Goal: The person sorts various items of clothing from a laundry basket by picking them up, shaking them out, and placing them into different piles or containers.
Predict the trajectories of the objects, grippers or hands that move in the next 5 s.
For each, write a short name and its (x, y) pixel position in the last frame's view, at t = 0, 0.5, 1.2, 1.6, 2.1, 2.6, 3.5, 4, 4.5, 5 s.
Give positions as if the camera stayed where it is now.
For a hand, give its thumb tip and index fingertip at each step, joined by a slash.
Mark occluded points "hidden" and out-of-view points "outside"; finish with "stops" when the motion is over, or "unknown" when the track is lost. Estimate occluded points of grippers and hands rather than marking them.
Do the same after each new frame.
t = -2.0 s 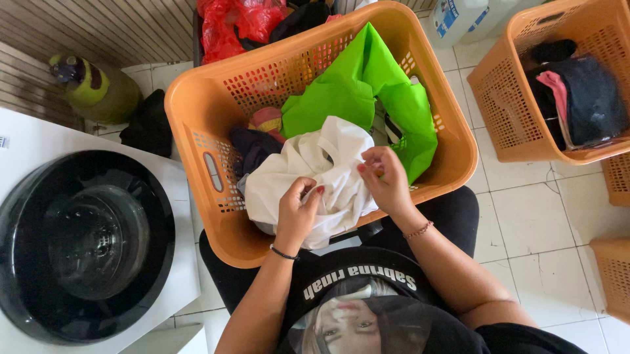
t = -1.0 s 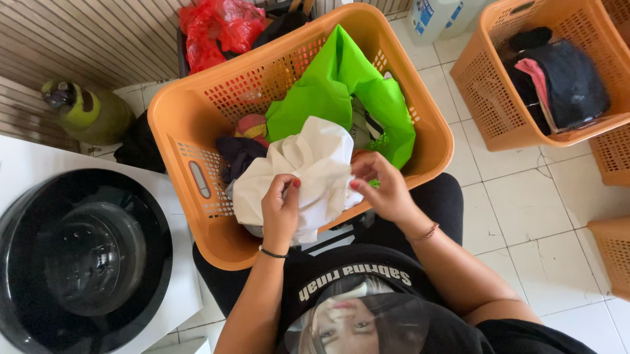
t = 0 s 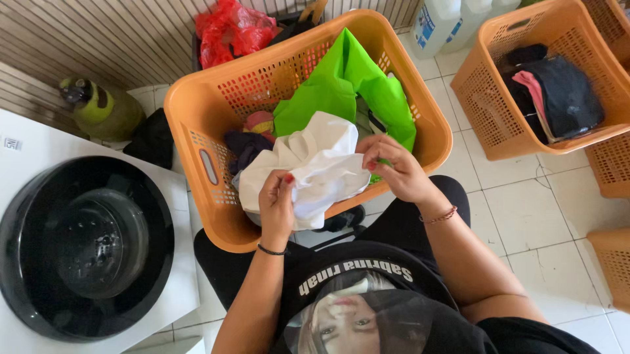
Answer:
white garment: (307, 171) (315, 178) (317, 176) (323, 184) (325, 187) (314, 182) (320, 191) (317, 188) (214, 192) (277, 147)
left hand: (290, 177)/(296, 181) (300, 177)/(303, 171) (332, 215)/(331, 192) (317, 180)/(314, 167) (311, 161)/(317, 154) (257, 155)/(257, 147) (288, 190)/(290, 189) (275, 173)/(287, 159) (121, 206)/(122, 202) (142, 211)/(142, 202)
right hand: (370, 166)/(364, 167) (403, 209)/(404, 199) (343, 184)/(336, 150) (409, 228)/(398, 228) (410, 234)/(401, 231) (378, 203)/(368, 199) (388, 216)/(379, 212) (341, 175)/(332, 169) (313, 197)/(295, 157) (423, 61)/(418, 57)

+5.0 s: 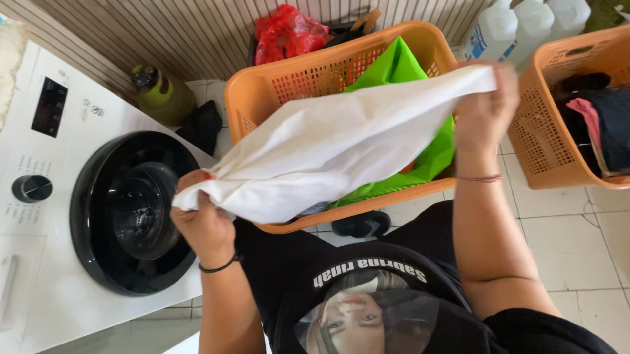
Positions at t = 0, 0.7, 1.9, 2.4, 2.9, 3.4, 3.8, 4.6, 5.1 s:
white garment: (330, 146) (298, 183) (288, 180) (287, 182) (275, 194) (278, 196) (309, 185) (306, 184) (358, 172)
left hand: (207, 187)/(208, 180) (360, 217)/(350, 198) (301, 199)/(286, 191) (245, 204)/(247, 195) (207, 212)/(208, 209) (216, 212)/(218, 207) (220, 210)/(219, 205) (204, 210)/(201, 204) (228, 198)/(227, 192)
right hand: (476, 81)/(471, 77) (361, 170)/(354, 155) (345, 173)/(349, 169) (341, 157)/(339, 153) (311, 202)/(310, 179) (314, 190)/(314, 183) (404, 97)/(404, 98) (445, 144)/(445, 130) (526, 134)/(519, 117)

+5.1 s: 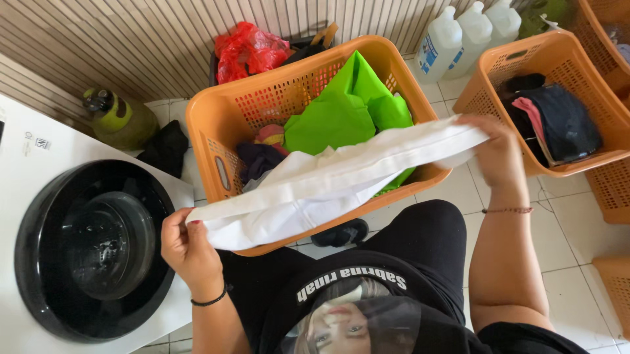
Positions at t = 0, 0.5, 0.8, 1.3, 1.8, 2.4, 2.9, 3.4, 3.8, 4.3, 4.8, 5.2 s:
white garment: (325, 182) (339, 197) (347, 186) (413, 231) (371, 186) (268, 159) (251, 174) (250, 160) stops
bright green fabric bag: (349, 110) (349, 110) (349, 110) (349, 110) (349, 110) (349, 110) (349, 110) (349, 110) (341, 133) (353, 149) (340, 128) (334, 132)
left hand: (195, 218)/(193, 212) (245, 214)/(247, 200) (354, 251)/(366, 234) (365, 231)/(371, 182) (323, 180)/(320, 158) (258, 196)/(212, 150) (257, 221)/(239, 192) (256, 218)/(241, 194) (358, 189)/(343, 156) (307, 153)/(309, 153) (272, 171)/(271, 162) (275, 177)/(271, 161)
right hand: (482, 133)/(475, 117) (421, 189)/(412, 169) (368, 246)/(351, 225) (508, 264)/(492, 265) (485, 204)/(496, 170) (287, 181)/(295, 135) (275, 229)/(264, 203) (334, 192)/(335, 183) (386, 161)/(386, 152) (417, 145)/(415, 147) (421, 143)/(422, 137) (335, 220)/(342, 223)

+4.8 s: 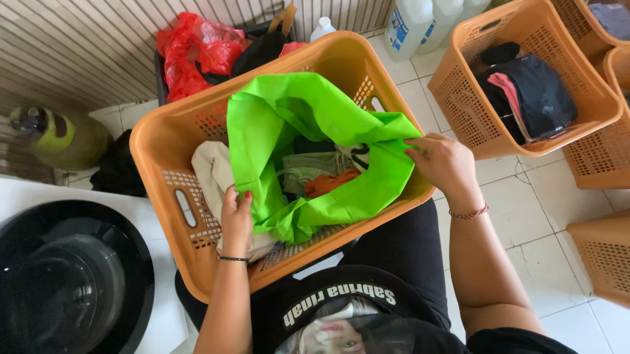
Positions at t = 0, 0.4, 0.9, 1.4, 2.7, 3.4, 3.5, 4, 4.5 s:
bright green fabric bag: (317, 152) (312, 156) (316, 157) (313, 162) (325, 179) stops
small orange pants: (330, 182) (330, 182) (318, 186) (325, 177) (262, 213) (287, 200) (305, 188) (284, 177) (286, 211)
left hand: (248, 192)/(246, 181) (253, 199)/(246, 180) (275, 206)/(274, 189) (280, 209)/(275, 193) (224, 245)/(215, 213) (298, 230)/(286, 216) (286, 224)/(268, 211) (212, 179)/(208, 154) (247, 255)/(243, 239)
right hand: (407, 150)/(408, 142) (323, 242)/(331, 239) (318, 196)/(317, 190) (351, 165)/(336, 149) (309, 161)/(302, 152) (323, 160)/(329, 143) (359, 132)/(369, 129) (350, 144)/(357, 130) (327, 174)/(318, 162)

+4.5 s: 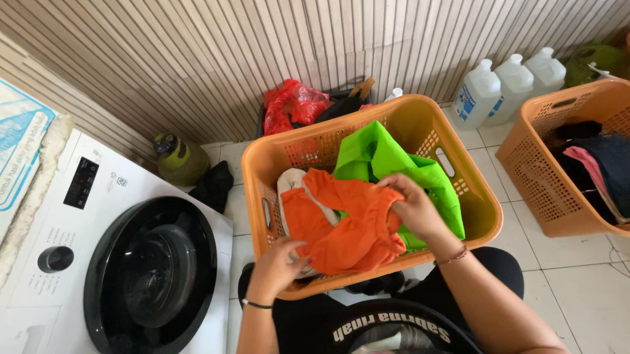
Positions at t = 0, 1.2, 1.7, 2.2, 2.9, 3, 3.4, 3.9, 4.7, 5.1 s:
small orange pants: (346, 224) (330, 225) (334, 227) (325, 227) (335, 235) (336, 234) (336, 231) (334, 234) (336, 230) (341, 232)
left hand: (306, 261)/(304, 248) (317, 224)/(320, 219) (345, 245)/(344, 232) (332, 226)/(333, 220) (332, 235)/(325, 211) (325, 232)/(316, 220) (344, 239)/(342, 241) (323, 230)/(329, 238) (344, 251)/(338, 216) (362, 250)/(350, 218)
right hand: (385, 199)/(379, 187) (369, 222)/(356, 217) (374, 217)/(362, 213) (357, 236)/(356, 230) (384, 236)/(381, 240) (378, 231)/(373, 236) (380, 221)/(360, 213) (373, 221)/(379, 219) (388, 231)/(390, 234) (389, 227)/(383, 230)

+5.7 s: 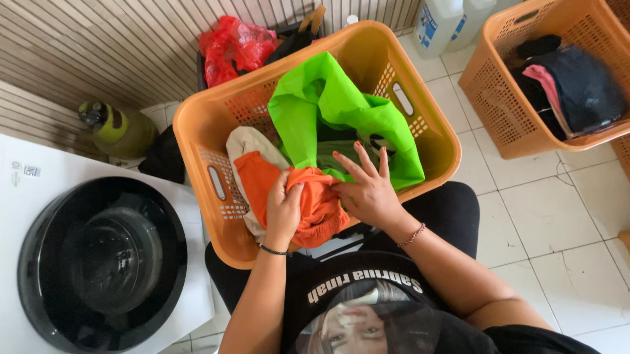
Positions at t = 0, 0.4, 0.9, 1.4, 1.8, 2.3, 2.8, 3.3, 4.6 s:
left hand: (299, 182)/(301, 170) (300, 178)/(302, 172) (309, 204)/(282, 166) (308, 218)/(300, 173) (325, 204)/(315, 190) (302, 197)/(299, 195) (324, 212)/(325, 207) (340, 208)/(326, 195) (302, 198)/(312, 185)
right hand: (343, 196)/(336, 191) (328, 208)/(329, 203) (334, 188)/(333, 186) (365, 176)/(360, 175) (356, 182)/(351, 185) (367, 171)/(365, 175) (350, 184)/(348, 182) (349, 183)/(350, 187) (352, 197)/(348, 194)

